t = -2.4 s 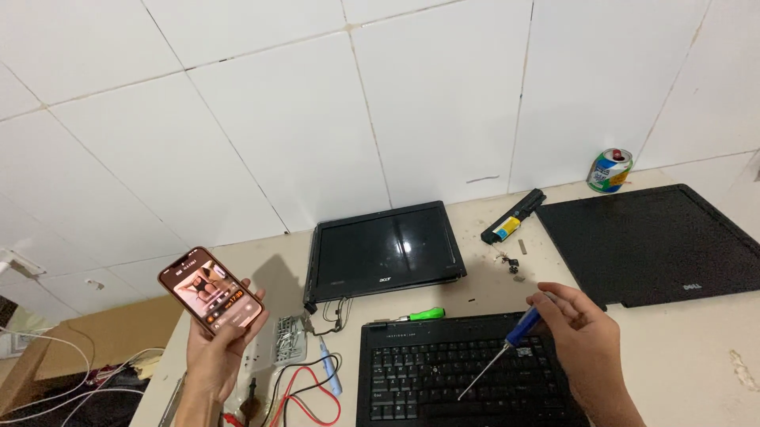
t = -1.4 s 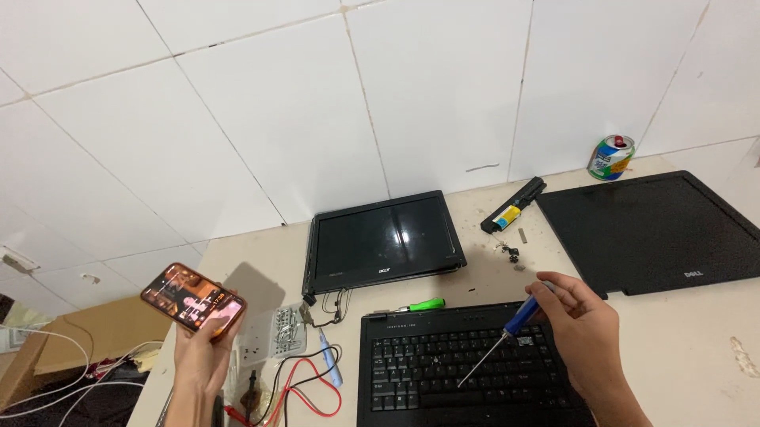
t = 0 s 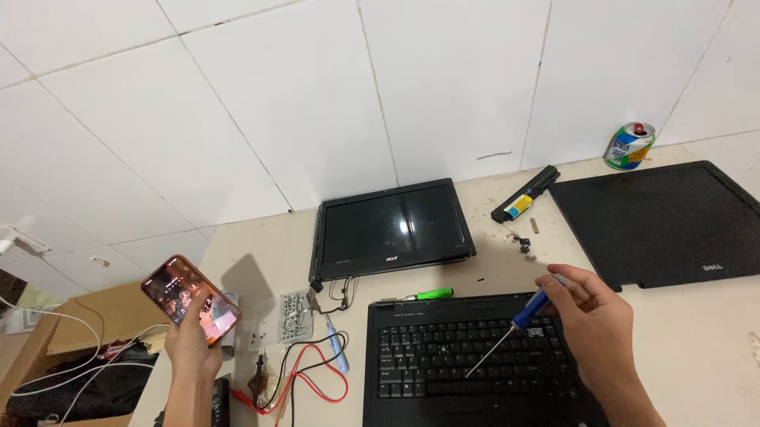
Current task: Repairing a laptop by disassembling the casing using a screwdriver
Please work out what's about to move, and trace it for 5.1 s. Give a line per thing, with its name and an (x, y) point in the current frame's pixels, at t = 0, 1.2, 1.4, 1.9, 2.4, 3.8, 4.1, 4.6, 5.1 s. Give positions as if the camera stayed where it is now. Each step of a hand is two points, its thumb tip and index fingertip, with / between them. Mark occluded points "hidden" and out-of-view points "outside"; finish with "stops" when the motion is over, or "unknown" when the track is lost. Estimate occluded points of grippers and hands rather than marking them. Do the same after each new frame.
smartphone in orange-brown case: (190, 299) (194, 298) (196, 297) (193, 302) (198, 293) (203, 290) stops
left hand: (207, 293)/(194, 296) (183, 299)/(189, 290) (185, 297)/(192, 290) (189, 290)/(192, 297) (182, 298)/(195, 278) (200, 301)/(210, 280) (189, 299)/(208, 275) stops

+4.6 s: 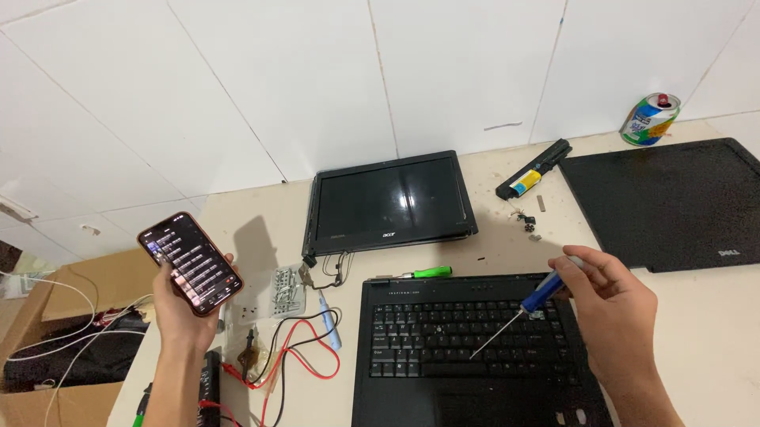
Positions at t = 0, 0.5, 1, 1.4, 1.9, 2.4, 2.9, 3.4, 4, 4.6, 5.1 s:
left hand: (176, 264)/(199, 247) (175, 266)/(200, 250) (178, 269)/(193, 249) (173, 267)/(193, 248) (170, 275)/(187, 251) (167, 274)/(185, 248) (158, 270)/(184, 246) (161, 270)/(183, 246) (173, 277)/(189, 250) (167, 269)/(189, 247) (173, 271)/(190, 250)

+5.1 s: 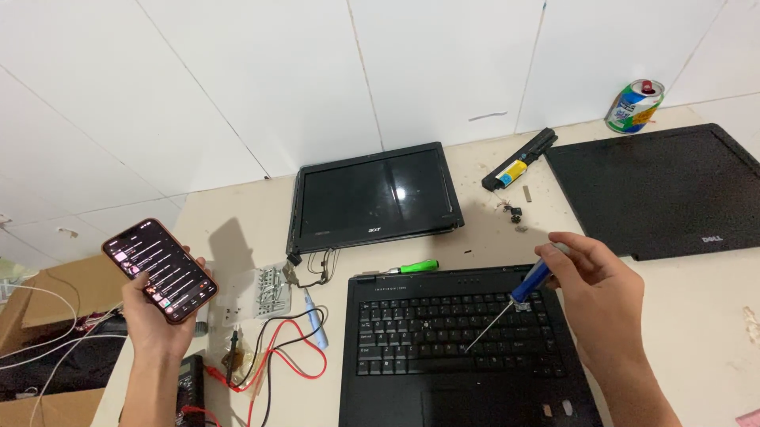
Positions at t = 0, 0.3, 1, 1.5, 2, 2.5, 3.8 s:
left hand: (148, 274)/(166, 251) (141, 271)/(164, 249) (145, 275)/(165, 249) (144, 276)/(163, 252) (143, 276)/(163, 252) (150, 278)/(167, 252) (120, 276)/(141, 249)

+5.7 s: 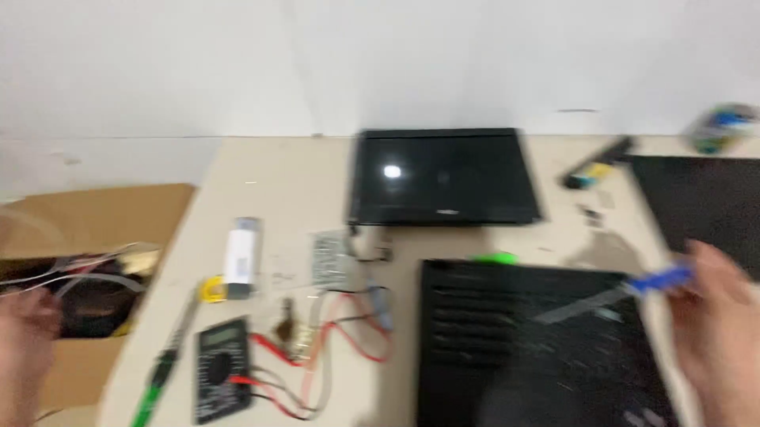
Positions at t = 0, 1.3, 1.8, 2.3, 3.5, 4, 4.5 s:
blue-handled screwdriver: (629, 289) (550, 218) (538, 221) (525, 217) stops
left hand: (46, 291)/(59, 292) (480, 266)/(491, 261) (478, 265)/(492, 263) (528, 229)/(527, 183) (528, 233)/(518, 221) (539, 234)/(528, 220) (545, 237)/(541, 210)
right hand: (701, 261)/(691, 253) (558, 190)/(558, 179) (539, 194)/(540, 183) (522, 201)/(522, 182) (515, 207)/(515, 187) (521, 203)/(523, 184) (535, 194)/(534, 178)

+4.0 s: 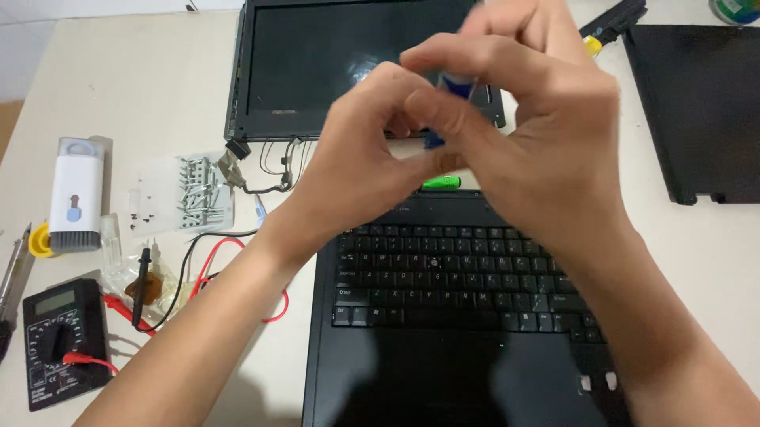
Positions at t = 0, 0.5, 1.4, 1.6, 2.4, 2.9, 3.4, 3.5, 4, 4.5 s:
blue-handled screwdriver: (442, 121) (442, 117) (478, 87) (526, 42) (438, 113) (410, 131) (397, 135) (393, 126) (407, 134) (455, 99)
left hand: (463, 147)/(444, 123) (470, 151)/(467, 103) (414, 192)/(418, 191) (327, 172)/(317, 177) (349, 186)/(366, 176) (365, 195)/(378, 189) (364, 196)/(373, 190) (363, 196)/(375, 188) (370, 196)/(376, 191) (367, 187)/(374, 169)
right hand: (418, 88)/(418, 46) (443, 67)/(439, 30) (492, 18)/outside outside (438, 73)/outside (401, 103)/(402, 43) (402, 108)/(376, 44) (383, 124)/(367, 73) (417, 99)/(382, 47) (498, 69)/outside

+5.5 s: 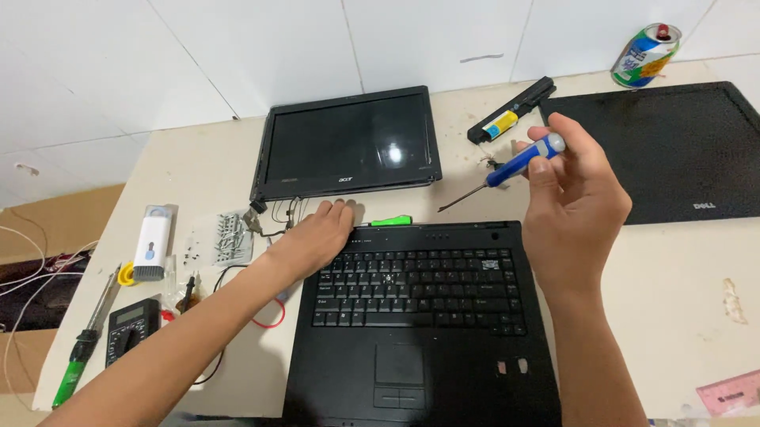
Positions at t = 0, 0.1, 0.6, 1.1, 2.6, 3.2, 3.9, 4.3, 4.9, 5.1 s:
blue-handled screwdriver: (501, 176) (496, 175) (457, 185) (443, 179) (430, 178) (421, 181) (429, 178) (432, 178) (447, 180) (449, 183)
left hand: (329, 228)/(348, 216) (329, 227)/(346, 218) (379, 232)/(387, 212) (420, 223)/(423, 225) (417, 219)/(424, 221) (404, 200)/(415, 191) (442, 186)/(452, 163) (448, 191)/(458, 163) (452, 191)/(461, 180) (430, 191)/(448, 188)
right hand: (541, 161)/(553, 120) (537, 160)/(547, 119) (481, 169)/(480, 134) (461, 160)/(449, 132) (438, 153)/(425, 131) (407, 149)/(406, 135) (442, 154)/(429, 129) (445, 155)/(436, 140) (453, 164)/(458, 112) (429, 182)/(433, 137)

